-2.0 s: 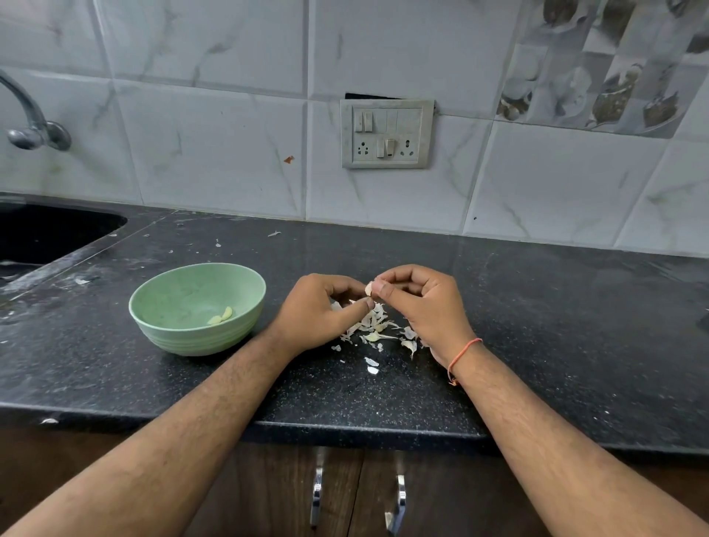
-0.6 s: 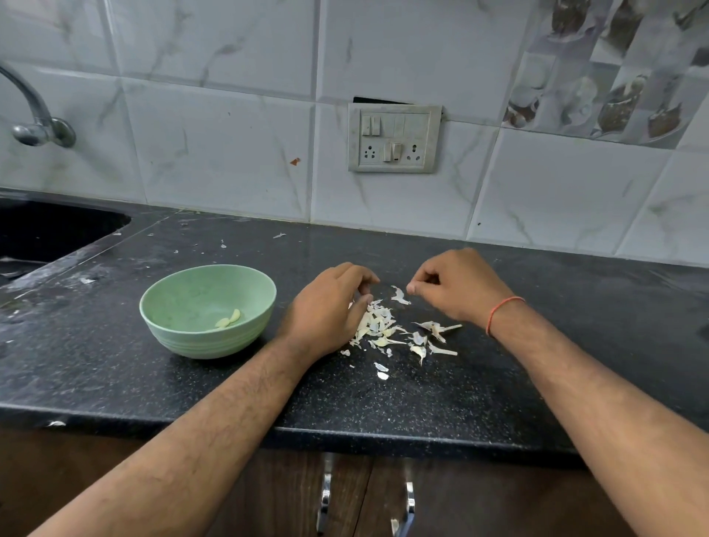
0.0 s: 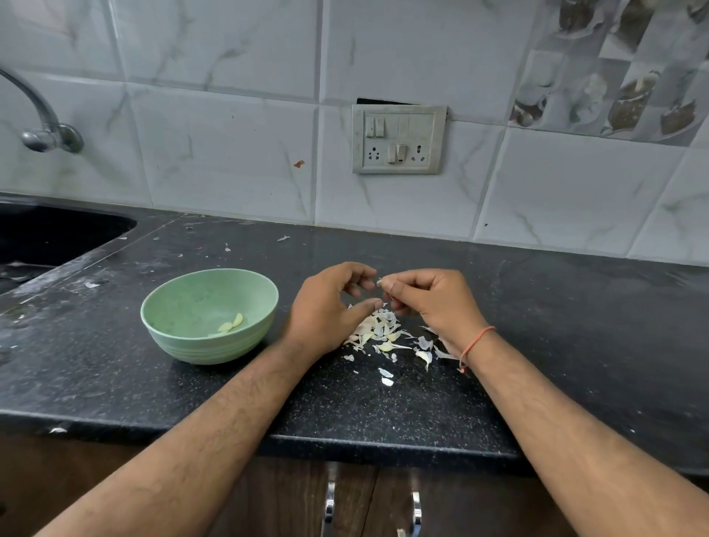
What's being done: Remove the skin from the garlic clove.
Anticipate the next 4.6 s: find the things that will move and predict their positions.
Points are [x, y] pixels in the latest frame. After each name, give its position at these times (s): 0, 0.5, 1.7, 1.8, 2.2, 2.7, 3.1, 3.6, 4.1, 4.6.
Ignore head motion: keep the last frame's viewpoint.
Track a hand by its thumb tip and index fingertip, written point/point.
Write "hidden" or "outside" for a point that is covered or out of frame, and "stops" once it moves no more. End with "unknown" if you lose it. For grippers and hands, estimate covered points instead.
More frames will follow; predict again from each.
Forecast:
small garlic clove: [380, 282] [377, 285] [382, 276] [386, 270] [387, 273] [373, 284] [374, 285] [377, 278] [390, 270] [382, 287]
left hand: [378, 301]/[372, 274] [374, 290]/[370, 272] [380, 296]/[379, 264] [378, 300]/[379, 263] [361, 295]/[373, 271] [371, 288]/[374, 289] [370, 291]/[373, 289] [367, 295]/[369, 298] [363, 305]/[379, 308] [384, 296]/[388, 280]
right hand: [387, 286]/[384, 284] [385, 292]/[380, 289] [388, 285]/[386, 278] [393, 282]/[389, 274] [395, 280]/[391, 270] [381, 289]/[378, 286] [384, 289]/[380, 289] [383, 285]/[377, 285] [393, 279]/[386, 280] [388, 290]/[386, 303]

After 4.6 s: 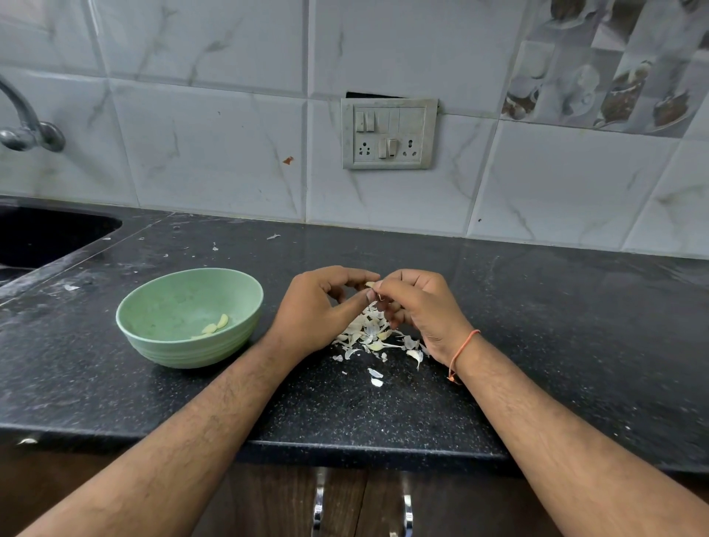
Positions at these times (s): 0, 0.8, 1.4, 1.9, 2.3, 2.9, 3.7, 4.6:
left hand: [373, 294]/[377, 278] [367, 285]/[369, 274] [358, 284]/[360, 290] [356, 285]/[358, 291] [357, 282]/[358, 292] [359, 283]/[365, 284] [367, 280]/[369, 275] [360, 282]/[362, 278]
right hand: [377, 288]/[375, 301] [376, 277]/[371, 283] [375, 278]/[372, 279] [375, 279]/[373, 283] [376, 280]/[372, 285] [382, 272]/[378, 275] [377, 276]/[374, 275] [384, 274]/[377, 274]

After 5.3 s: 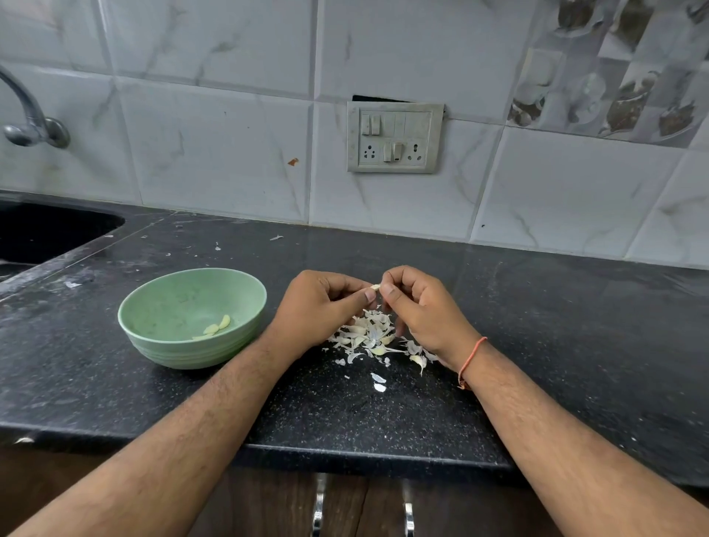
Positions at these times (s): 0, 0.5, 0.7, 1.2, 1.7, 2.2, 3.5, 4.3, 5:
small garlic clove: [376, 287] [366, 281] [367, 277] [366, 286] [372, 285] [372, 283] [368, 289] [384, 269] [371, 290]
left hand: [371, 292]/[373, 294] [360, 282]/[363, 282] [362, 280]/[365, 279] [366, 292]/[376, 295] [367, 287]/[367, 268] [361, 280]/[364, 263] [361, 288]/[370, 276] [367, 305]/[370, 283] [363, 282]/[367, 283]
right hand: [384, 287]/[382, 294] [380, 291]/[381, 296] [378, 291]/[377, 287] [372, 294]/[375, 288] [377, 290]/[375, 287] [380, 285]/[369, 295] [372, 294]/[369, 296] [391, 275]/[380, 281] [372, 296]/[372, 302]

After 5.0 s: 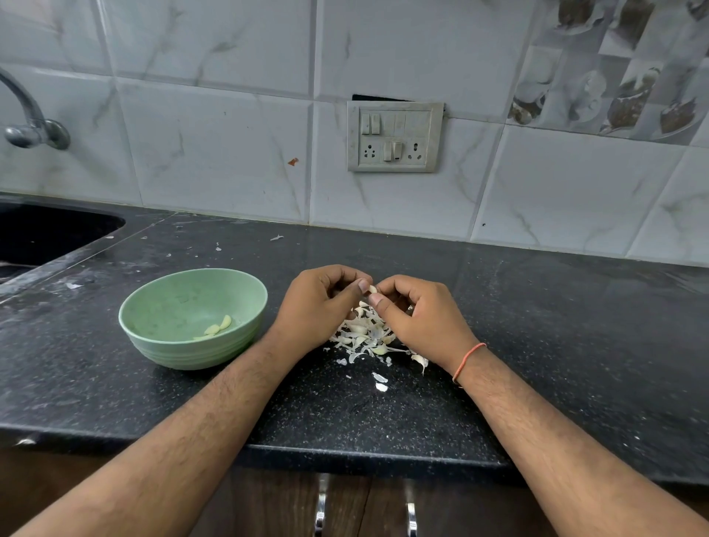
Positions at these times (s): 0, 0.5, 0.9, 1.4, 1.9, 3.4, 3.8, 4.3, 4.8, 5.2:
small garlic clove: [372, 289] [370, 296] [366, 301] [366, 304] [371, 294] [373, 302] [374, 301] [375, 296] stops
left hand: [364, 281]/[368, 283] [367, 303]/[368, 297] [367, 306]/[362, 309] [364, 308]/[363, 310] [372, 298]/[367, 301] [366, 312]/[366, 321] [366, 306]/[366, 313] [369, 303]/[365, 310] [365, 289]/[368, 291] [369, 286]/[372, 291]
right hand: [373, 296]/[373, 301] [373, 297]/[370, 302] [370, 304]/[367, 310] [369, 306]/[368, 312] [376, 295]/[374, 301] [380, 301]/[377, 304] [381, 300]/[378, 304] [373, 303]/[374, 292] [375, 305]/[379, 282] [375, 303]/[381, 281]

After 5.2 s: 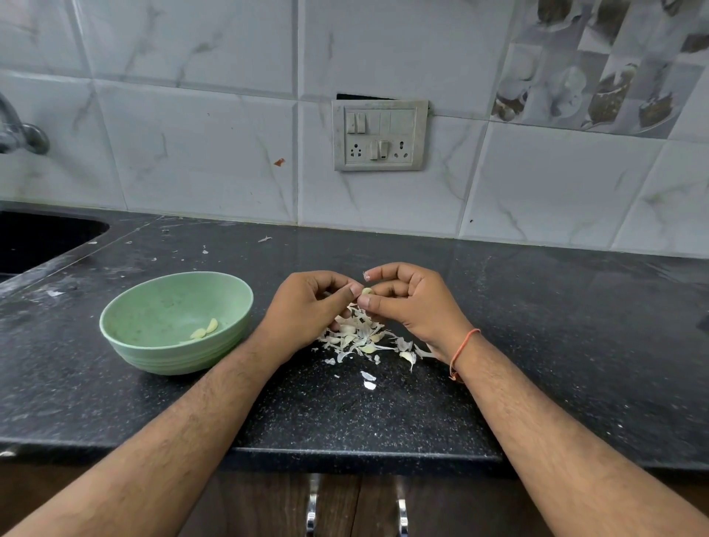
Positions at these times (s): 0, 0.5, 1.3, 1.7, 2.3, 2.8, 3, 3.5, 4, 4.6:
small garlic clove: [367, 291] [362, 286] [369, 282] [361, 292] [361, 291] [357, 294] [357, 294] [357, 294] [355, 291] [351, 292]
left hand: [356, 285]/[360, 289] [350, 282]/[354, 290] [355, 295]/[356, 304] [355, 297]/[361, 288] [360, 298]/[361, 296] [355, 300]/[358, 303] [356, 300]/[358, 301] [353, 300]/[355, 304] [356, 295]/[353, 297] [348, 297]/[349, 303]
right hand: [363, 302]/[368, 280] [367, 297]/[370, 288] [381, 284]/[377, 274] [369, 293]/[364, 275] [364, 297]/[364, 286] [359, 307]/[354, 283] [358, 307]/[355, 283] [361, 305]/[357, 291] [361, 299]/[356, 285] [355, 301]/[352, 290]

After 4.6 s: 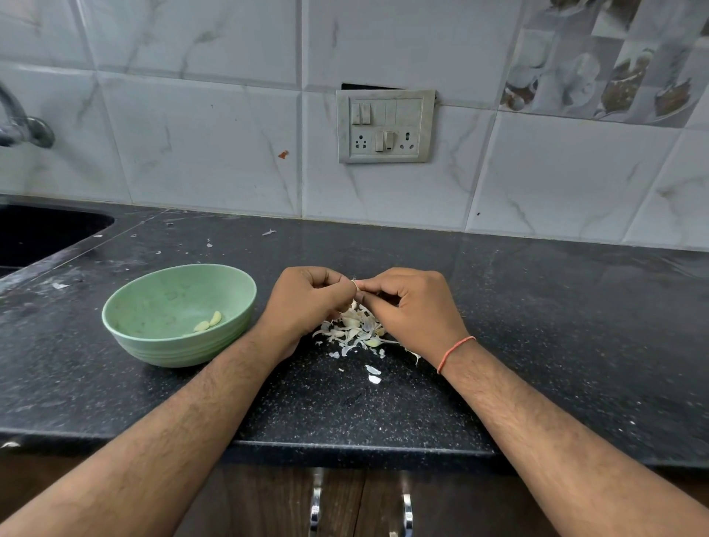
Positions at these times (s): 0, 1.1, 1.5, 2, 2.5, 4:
small garlic clove: [356, 285] [356, 286] [356, 287] [360, 281] [360, 282] [359, 264]
left hand: [353, 290]/[353, 296] [352, 296]/[353, 299] [353, 291]/[353, 296] [358, 284]/[357, 291] [355, 288]/[359, 296] [353, 269]/[359, 275]
right hand: [359, 295]/[356, 283] [360, 297]/[356, 286] [359, 297]/[356, 286] [362, 290]/[363, 284] [362, 293]/[365, 287] [368, 282]/[377, 286]

